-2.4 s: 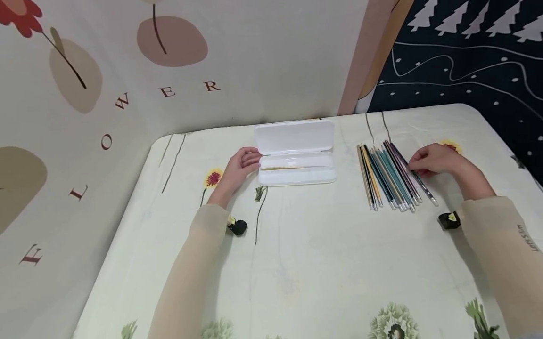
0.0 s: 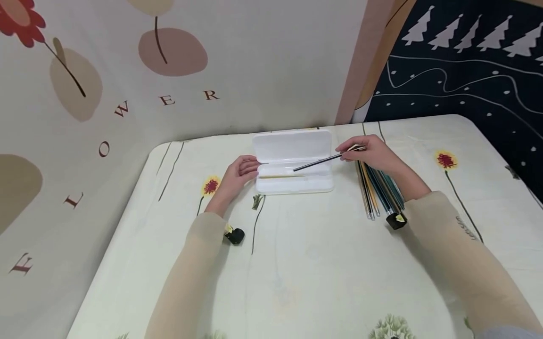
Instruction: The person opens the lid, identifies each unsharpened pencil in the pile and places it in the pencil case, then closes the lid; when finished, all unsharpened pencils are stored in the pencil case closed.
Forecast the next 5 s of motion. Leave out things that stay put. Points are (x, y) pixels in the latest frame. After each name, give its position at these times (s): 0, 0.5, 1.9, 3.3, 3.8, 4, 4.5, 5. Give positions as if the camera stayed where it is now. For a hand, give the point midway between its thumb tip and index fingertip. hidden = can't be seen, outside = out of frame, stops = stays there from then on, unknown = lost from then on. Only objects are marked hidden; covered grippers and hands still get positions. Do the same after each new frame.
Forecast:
dark blue striped pencil: (329, 158) (305, 165) (293, 176) stops
red striped pencil: (400, 181) (400, 181) (400, 181) (400, 181) (400, 181) (400, 181) (399, 178) (400, 166)
right hand: (335, 151) (311, 160) (301, 172) (393, 162) (397, 178) (395, 179) (395, 180) (394, 170)

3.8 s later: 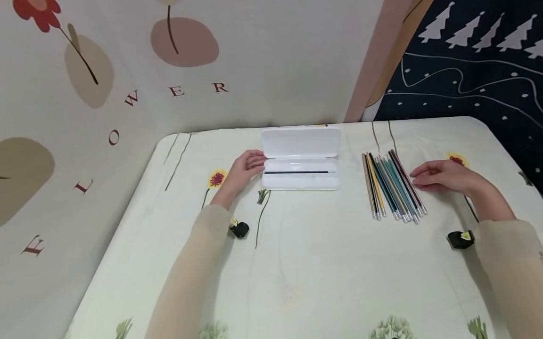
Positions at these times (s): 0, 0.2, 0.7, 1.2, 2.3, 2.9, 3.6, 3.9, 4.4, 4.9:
red striped pencil: (409, 183) (409, 183) (408, 179) (410, 167) (360, 151) (328, 163) (312, 166) (308, 166) (299, 171) (298, 173)
right hand: (406, 179) (404, 180) (403, 181) (404, 171) (369, 149) (339, 157) (320, 161) (316, 162) (309, 169) (311, 171)

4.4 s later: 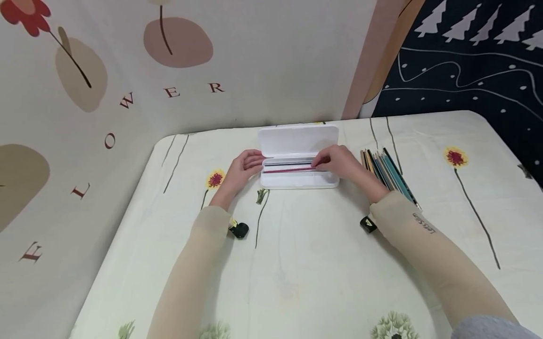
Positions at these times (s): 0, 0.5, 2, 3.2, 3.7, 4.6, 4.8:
dark green pencil: (401, 179) (401, 179) hidden (403, 181) (402, 176) (385, 133) (378, 133)
right hand: (307, 168) (309, 169) (364, 149) (405, 195) (410, 191) (413, 133) (398, 131)

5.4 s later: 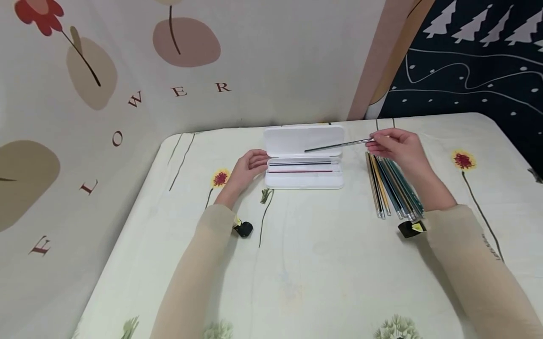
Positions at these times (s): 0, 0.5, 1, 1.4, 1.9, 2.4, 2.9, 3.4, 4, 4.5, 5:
dark green pencil: (341, 145) (322, 159) (312, 163) (306, 164) stops
right hand: (366, 134) (339, 150) (330, 157) (330, 158) (330, 159) (333, 158) (353, 149) (379, 151) (390, 163) (383, 180) (382, 185)

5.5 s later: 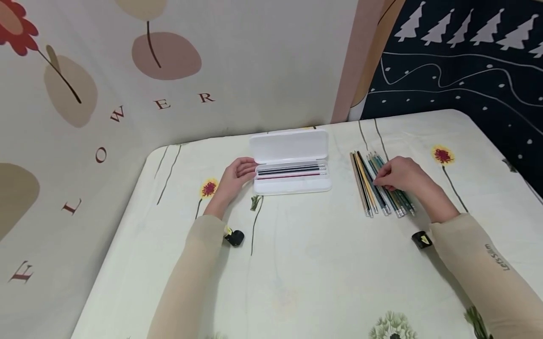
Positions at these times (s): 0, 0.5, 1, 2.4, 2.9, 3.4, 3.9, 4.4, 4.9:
black pencil: (374, 182) (374, 179) (374, 178) (363, 134) (349, 131) (324, 151) (305, 167) (297, 169) (291, 170)
right hand: (369, 184) (370, 184) (370, 183) (375, 135) (367, 131) (340, 146) (319, 161) (313, 164) (313, 163)

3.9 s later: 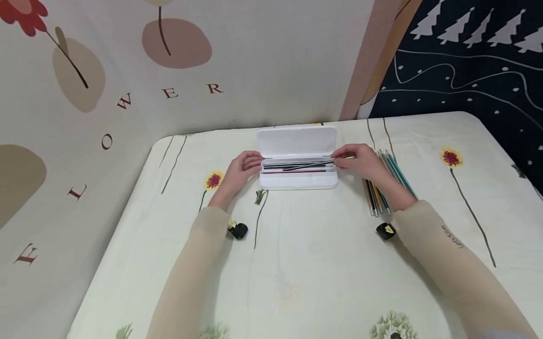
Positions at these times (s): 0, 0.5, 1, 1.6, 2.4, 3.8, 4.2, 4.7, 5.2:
black pencil: (312, 164) (303, 165) (297, 166) stops
right hand: (327, 159) (320, 161) (321, 160) (326, 159) (340, 151) (360, 171) (356, 175) (357, 175) (352, 179)

